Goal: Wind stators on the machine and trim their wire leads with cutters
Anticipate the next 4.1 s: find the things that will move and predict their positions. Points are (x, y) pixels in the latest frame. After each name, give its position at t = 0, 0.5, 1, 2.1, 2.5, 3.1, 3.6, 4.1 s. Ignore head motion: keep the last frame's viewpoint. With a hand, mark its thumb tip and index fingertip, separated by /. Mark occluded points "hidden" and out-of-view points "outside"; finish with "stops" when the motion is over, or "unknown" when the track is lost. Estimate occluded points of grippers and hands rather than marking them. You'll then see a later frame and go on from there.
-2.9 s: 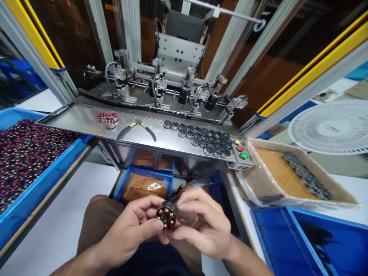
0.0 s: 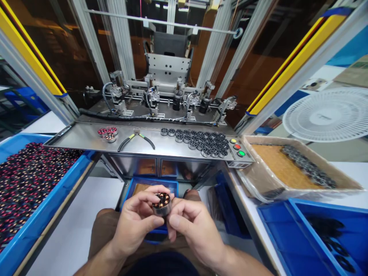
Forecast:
copper-wound stator: (162, 205) (176, 209) (167, 209) (157, 229) (142, 224) (96, 197) (96, 206) (130, 203)
green and black wire cutters: (137, 137) (137, 137) (137, 137) (137, 137) (137, 137) (135, 137) (146, 135) (168, 235)
left hand: (163, 220)/(158, 202) (145, 198)/(141, 182) (170, 222)/(170, 197) (155, 238)/(164, 222) (139, 236)/(144, 218) (93, 201)/(93, 190) (91, 206)/(95, 196) (131, 210)/(130, 191)
right hand: (173, 216)/(170, 225) (173, 226)/(175, 199) (176, 232)/(176, 208) (183, 220)/(175, 218) (162, 228)/(157, 233) (120, 145)/(134, 131) (145, 142)/(144, 134) (169, 275)/(162, 227)

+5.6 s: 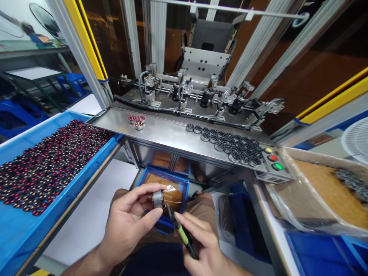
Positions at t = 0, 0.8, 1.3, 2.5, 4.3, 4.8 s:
copper-wound stator: (158, 200) (158, 205) (161, 210) (165, 208) (8, 235) (20, 231)
green and black wire cutters: (181, 232) (179, 235) (179, 233) (189, 239) hidden hidden
left hand: (160, 207)/(161, 189) (154, 211)/(159, 201) (156, 219)/(161, 208) (155, 214)/(164, 206) (24, 235)/(25, 212) (18, 241)/(40, 217)
right hand: (187, 248)/(172, 216) (185, 249)/(173, 213) (183, 249)/(171, 211) outside/(180, 227) unknown

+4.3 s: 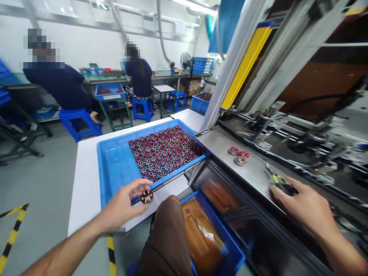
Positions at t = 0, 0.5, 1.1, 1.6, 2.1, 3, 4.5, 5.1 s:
copper-wound stator: (147, 197) (136, 188) (142, 189) hidden hidden hidden hidden hidden
green and black wire cutters: hidden hidden (275, 180) (283, 189) (284, 188) (281, 188) stops
red-wound stator: (233, 151) (233, 151) (233, 151) (233, 151) (233, 151) outside outside outside
left hand: (147, 201)/(153, 185) (131, 192)/(144, 186) (140, 181)/(150, 174) (237, 157)/(238, 152) (248, 149)/(247, 145) outside outside outside

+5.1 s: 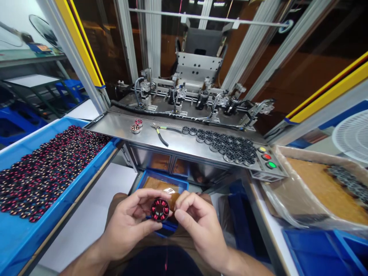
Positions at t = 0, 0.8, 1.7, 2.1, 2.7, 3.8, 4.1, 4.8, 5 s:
red-wound stator: (160, 209) (173, 221) (170, 220) (162, 210) (163, 209) (159, 217) (155, 210) (157, 217) (157, 216)
left hand: (161, 224)/(161, 196) (171, 239)/(165, 223) (166, 251)/(151, 227) (151, 229)/(160, 198) (172, 220)/(166, 198) (164, 225)/(164, 208) (164, 217)/(160, 200) (164, 222)/(164, 204) (161, 223)/(166, 204)
right hand: (176, 209)/(181, 216) (173, 218)/(176, 220) (170, 222)/(171, 228) (174, 216)/(175, 225) (179, 214)/(180, 224) (178, 200)/(176, 212) (174, 219)/(175, 208) (177, 216)/(176, 224) (175, 215)/(174, 213)

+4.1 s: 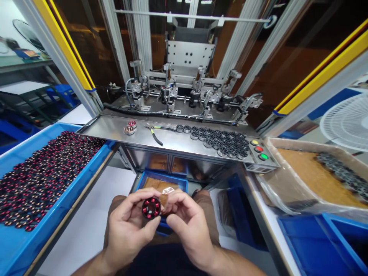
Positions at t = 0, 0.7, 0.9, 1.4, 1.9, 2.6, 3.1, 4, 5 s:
red-wound stator: (151, 209) (152, 214) (150, 213) (152, 212) (157, 219) (157, 209) (160, 202) (163, 207) (164, 214)
left hand: (159, 213)/(153, 197) (158, 218)/(157, 201) (156, 219)/(158, 200) (158, 217)/(156, 199) (163, 236)/(167, 209) (167, 221)/(152, 198) (152, 209)/(165, 195) (160, 217)/(167, 206) (162, 224)/(154, 202)
right hand: (167, 214)/(168, 203) (170, 211)/(169, 219) (168, 210)/(167, 209) (166, 225)/(161, 226) (164, 242)/(160, 230) (172, 209)/(168, 216) (175, 204)/(169, 210) (176, 212)/(172, 217) (174, 201)/(175, 216)

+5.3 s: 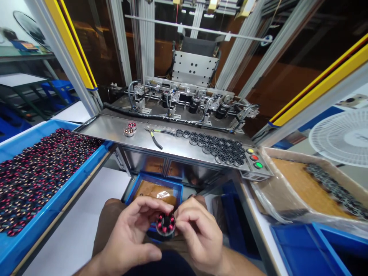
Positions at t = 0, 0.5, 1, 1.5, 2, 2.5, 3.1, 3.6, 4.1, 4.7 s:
red-wound stator: (166, 225) (170, 222) (169, 219) (171, 220) (171, 225) (168, 226) (170, 212) (166, 197) (178, 207) (167, 207)
left hand: (160, 257)/(159, 207) (169, 230)/(176, 219) (169, 233)/(172, 215) (167, 215)/(183, 226) (171, 208)/(184, 234) (167, 201)/(183, 242) (168, 224)/(173, 201) (164, 211)/(162, 192) (167, 228)/(160, 178) (169, 218)/(171, 196)
right hand: (180, 222)/(176, 227) (187, 236)/(198, 196) (182, 225)/(178, 221) (184, 221)/(180, 222) (186, 215)/(183, 224) (186, 213)/(181, 220) (187, 206)/(183, 213) (168, 219)/(169, 225) (172, 224)/(176, 198) (177, 218)/(177, 222)

